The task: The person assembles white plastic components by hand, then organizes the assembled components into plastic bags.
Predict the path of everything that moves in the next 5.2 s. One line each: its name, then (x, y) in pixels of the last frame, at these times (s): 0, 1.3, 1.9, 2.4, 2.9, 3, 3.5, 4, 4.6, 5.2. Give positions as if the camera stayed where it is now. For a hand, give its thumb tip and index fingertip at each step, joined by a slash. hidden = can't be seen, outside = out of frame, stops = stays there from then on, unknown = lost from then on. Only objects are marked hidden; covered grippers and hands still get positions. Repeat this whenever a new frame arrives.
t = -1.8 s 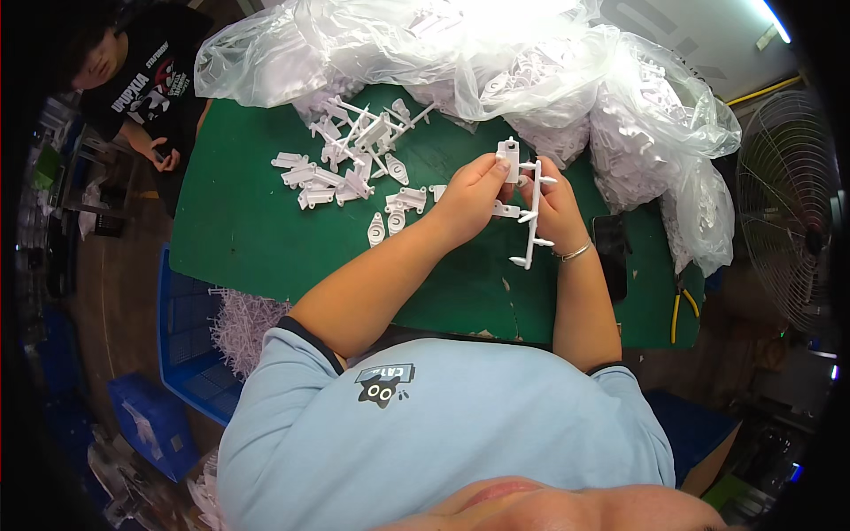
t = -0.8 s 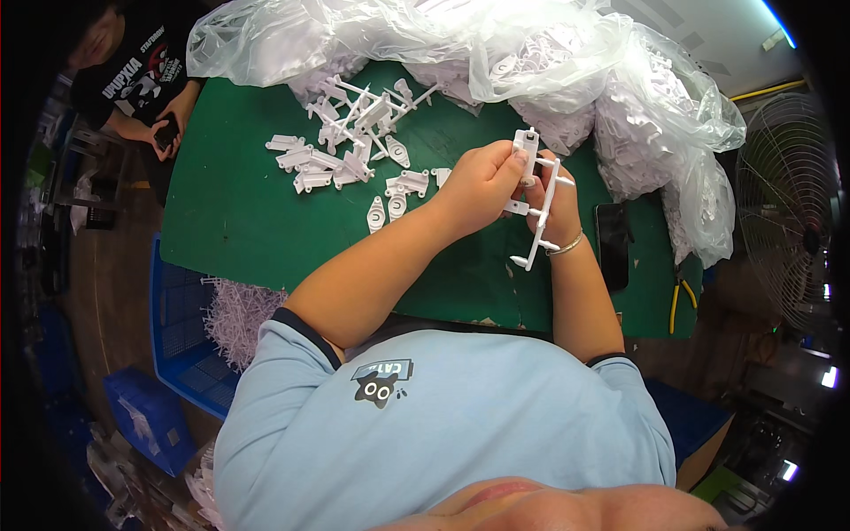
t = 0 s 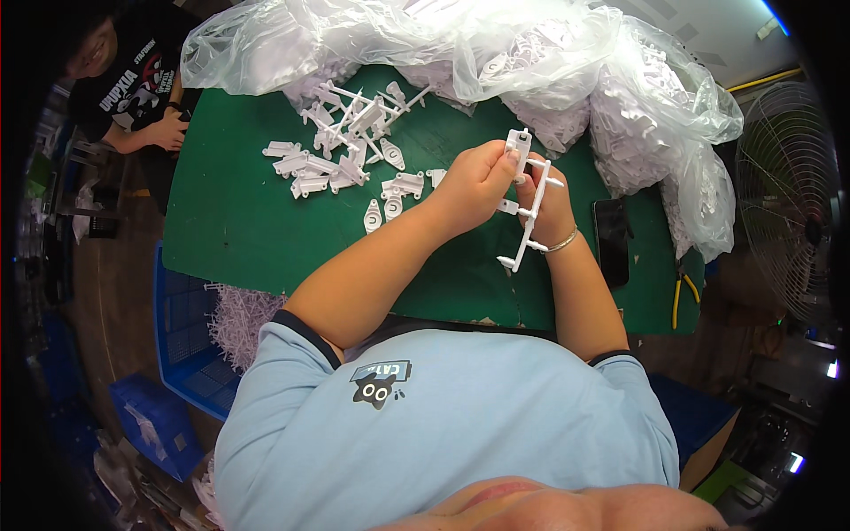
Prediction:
white plastic sprue: (533, 216) (509, 175) (510, 177) (509, 187) (474, 227) (474, 227) (474, 227) (474, 227) (441, 223) hidden
white rectangular plastic part: (518, 151) (483, 128) (483, 129) (484, 126) (466, 115) (468, 121) (523, 163) hidden hidden hidden
black trimming knife: hidden hidden hidden hidden (554, 206) (557, 193) (607, 234) (683, 244) (574, 196) (452, 161)
left hand: (516, 153)/(519, 171) (486, 132)/(487, 152) (487, 132)/(486, 155) (490, 128)/(487, 152) (471, 113)/(466, 140) (474, 120)/(467, 146) (527, 178)/(502, 183) (669, 100)/(628, 93) (486, 277)/(476, 263) (293, 330)/(283, 342)
right hand: (513, 171)/(512, 177) (488, 187)/(489, 186) (487, 183)/(490, 186) (489, 193)/(491, 200) (540, 211)/(557, 207) (536, 202)/(547, 200) (591, 225)/(584, 223) (708, 214)/(694, 210) (564, 209)/(554, 220) (444, 185)/(452, 153)

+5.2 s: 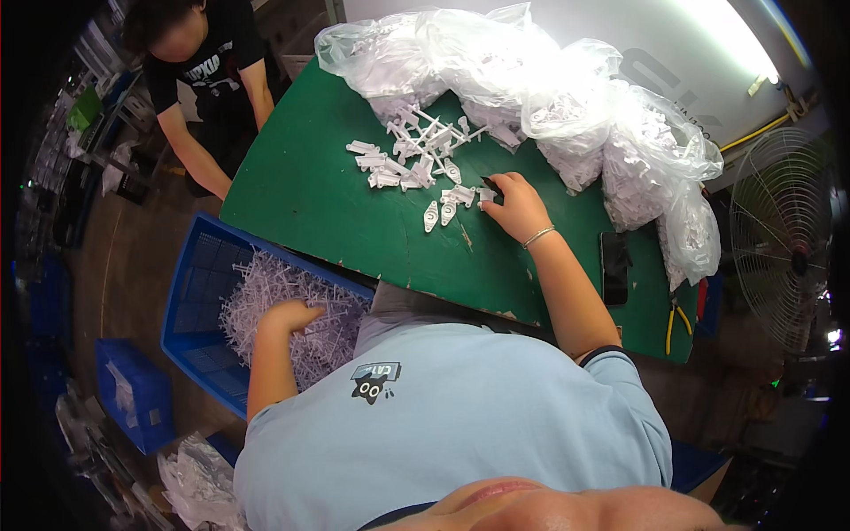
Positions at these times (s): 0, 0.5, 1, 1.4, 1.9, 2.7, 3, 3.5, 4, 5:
black trimming knife: (494, 186) (513, 198) (520, 202) (521, 194) (469, 188) (519, 204) (515, 207) (536, 200) (549, 47) (501, 219)
white oval plastic plate: (448, 211) (448, 211) (448, 211) (448, 211) (448, 211) (448, 211) (448, 211) (448, 211) (447, 218) (448, 231)
white rectangular plastic part: hidden hidden hidden (456, 194) (452, 197) (498, 198) (497, 206) (516, 192) (517, 46) hidden
small white plastic bracket: (486, 196) (506, 206) (514, 210) (507, 203) (443, 245) (380, 193) hidden hidden hidden hidden
small white plastic bracket: (458, 196) (458, 196) (462, 223) (465, 244) (436, 255) (370, 202) hidden hidden hidden hidden
left hand: (322, 313)/(307, 325) (428, 262)/(424, 261) (471, 193)/(482, 182) (459, 207)/(485, 211) (442, 228)/(451, 224) (373, 187)/(380, 174) (365, 18)/(375, 10) (393, 128)/(407, 119) (450, 248)/(454, 228) (434, 129)/(438, 122)
right hand: (485, 203)/(495, 181) (500, 217)/(511, 194) (503, 219)/(512, 203) (501, 206)/(505, 192) (464, 196)/(467, 182) (514, 208)/(518, 195) (512, 212)/(516, 204) (531, 204)/(536, 196) (547, 51)/(560, 48) (496, 222)/(506, 216)

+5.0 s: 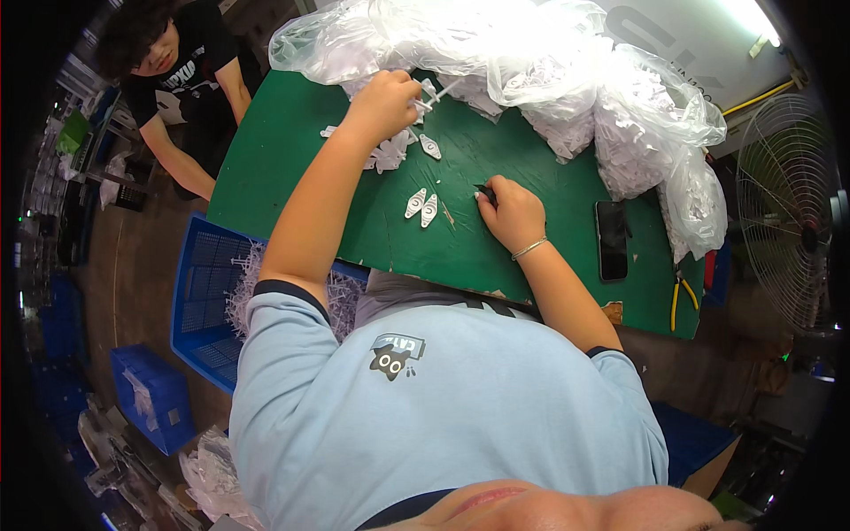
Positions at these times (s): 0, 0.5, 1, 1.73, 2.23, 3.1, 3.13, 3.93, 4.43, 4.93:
black trimming knife: (487, 194) (564, 170) (581, 172) (577, 171) stops
bunch of white sprues with parts: (412, 113) (483, 187) (498, 197) stops
white rectangular plastic part: hidden (418, 112) (418, 112) (421, 102) (455, 76) hidden hidden hidden hidden hidden
handful of white rectangular parts: (382, 154) (382, 154) (382, 154) (382, 154) (375, 155) (363, 156) (363, 154) (372, 155) (355, 119) (328, 146)
left hand: (409, 106)/(412, 98) (476, 193)/(484, 182) (405, 137)/(392, 129) (420, 113)/(404, 99) (456, 94)/(455, 79) (347, 150)/(349, 138) (347, 151)/(349, 139) (374, 150)/(378, 136) (361, 125)/(370, 115) (339, 155)/(339, 145)
right hand: (482, 197)/(493, 191) (549, 164)/(561, 173) (567, 160)/(575, 175) (564, 161)/(572, 176) (560, 163)/(569, 178) (563, 162)/(572, 176) stops

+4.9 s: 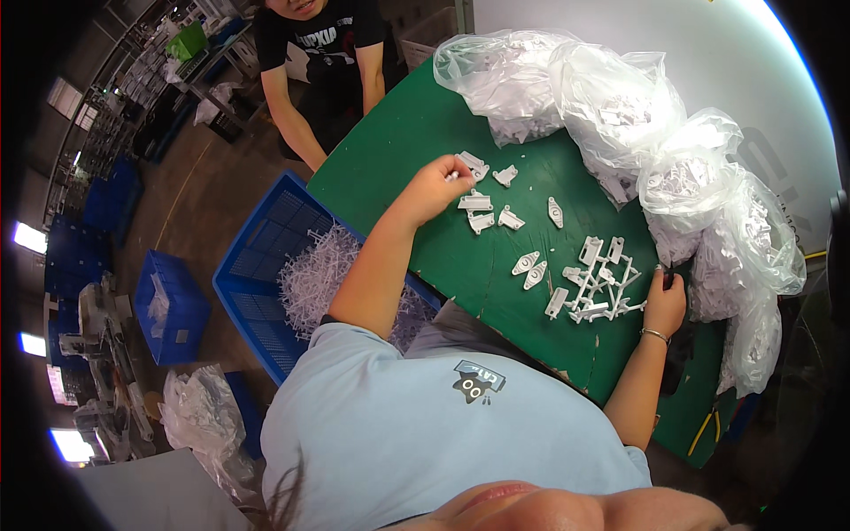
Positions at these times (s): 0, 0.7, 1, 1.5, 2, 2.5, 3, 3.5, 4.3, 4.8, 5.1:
handful of white rectangular parts: (461, 173) (477, 207) (475, 187) (448, 192) (427, 195) (471, 163) (466, 180) hidden hidden hidden hidden
left hand: (468, 185)/(469, 174) (478, 217)/(473, 205) (485, 196)/(476, 192) (441, 176)/(461, 161) (443, 166)/(444, 165) (466, 165)/(474, 156) (482, 189)/(499, 171) (643, 89)/(636, 62) unknown

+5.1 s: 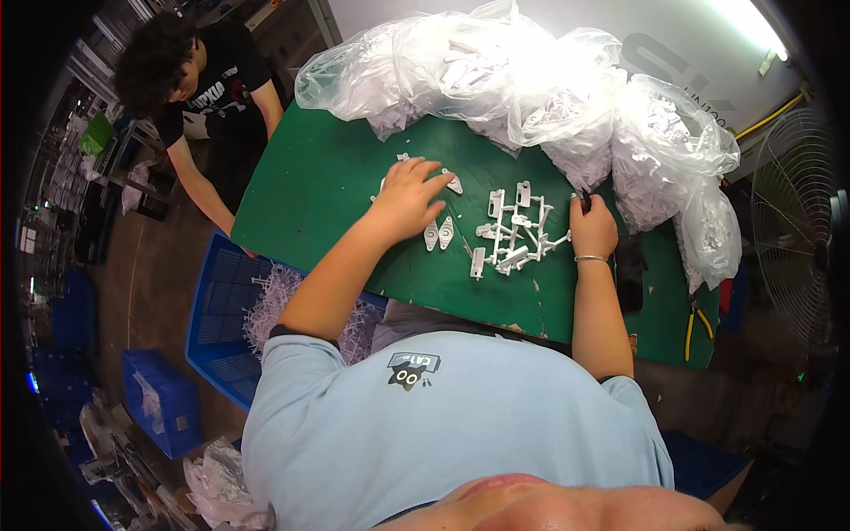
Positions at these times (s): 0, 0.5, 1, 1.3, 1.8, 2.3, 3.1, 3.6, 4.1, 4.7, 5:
small white plastic bracket: (387, 222) (387, 222) (387, 222) (387, 222) (387, 222) (387, 222) (394, 207) (421, 201) hidden hidden hidden
small white plastic bracket: (402, 157) (402, 157) (402, 157) (402, 157) (402, 157) (402, 157) (402, 157) (402, 157) (407, 163) (384, 121) (370, 96)
left hand: (441, 207)/(451, 176) (442, 204)/(447, 181) (520, 272)/(529, 240) (513, 261)/(524, 239) (393, 198)/(379, 187) (371, 201)/(366, 193) (393, 216)/(392, 201) (421, 212)/(419, 192) (399, 163)/(399, 154) (418, 156)/(401, 148) (412, 164)/(399, 156)

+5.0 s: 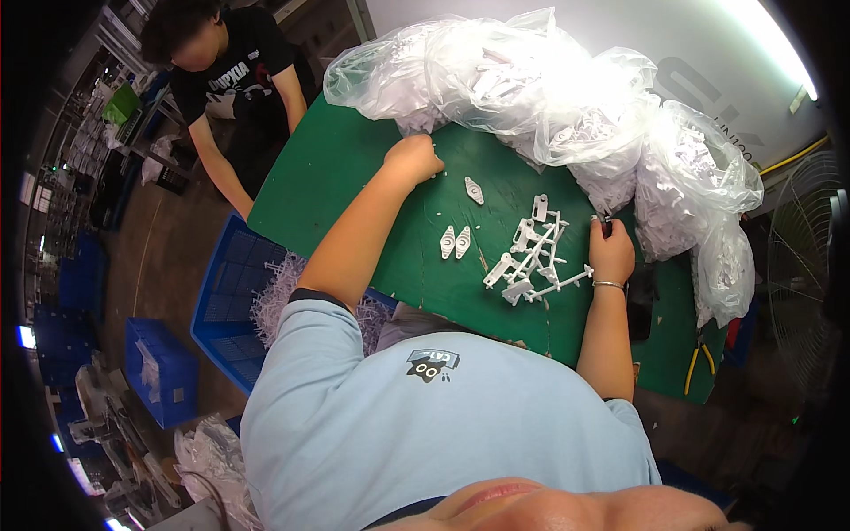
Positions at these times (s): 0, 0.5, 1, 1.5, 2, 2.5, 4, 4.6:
black trimming knife: (607, 227) (607, 227) (607, 227) (606, 227) (576, 261) (568, 257) (525, 222) (590, 199)
bunch of white sprues with parts: (534, 254) (534, 254) (534, 254) (534, 254) (533, 254) (527, 248) (431, 191) (431, 191)
white oval plastic plate: (474, 190) (474, 190) (474, 190) (474, 190) (472, 222) hidden hidden hidden
white oval plastic plate: (408, 185) (408, 185) (408, 185) (439, 184) hidden hidden hidden hidden
small white plastic bracket: (400, 98) (377, 48) hidden hidden hidden hidden hidden hidden
left hand: (436, 168)/(424, 159) (385, 53)/(383, 43) (388, 92)/(377, 82) (460, 265)/(467, 192) (481, 233)/(478, 206) (480, 229)/(473, 218) (478, 240)/(467, 244) (553, 202)/(542, 212)
right hand: (597, 219)/(604, 232) (597, 219)/(604, 232) (596, 219)/(604, 232) (598, 228)/(599, 233) (561, 278)/(568, 258) (554, 269)/(561, 253) (519, 190)/(513, 191) (576, 190)/(587, 196)

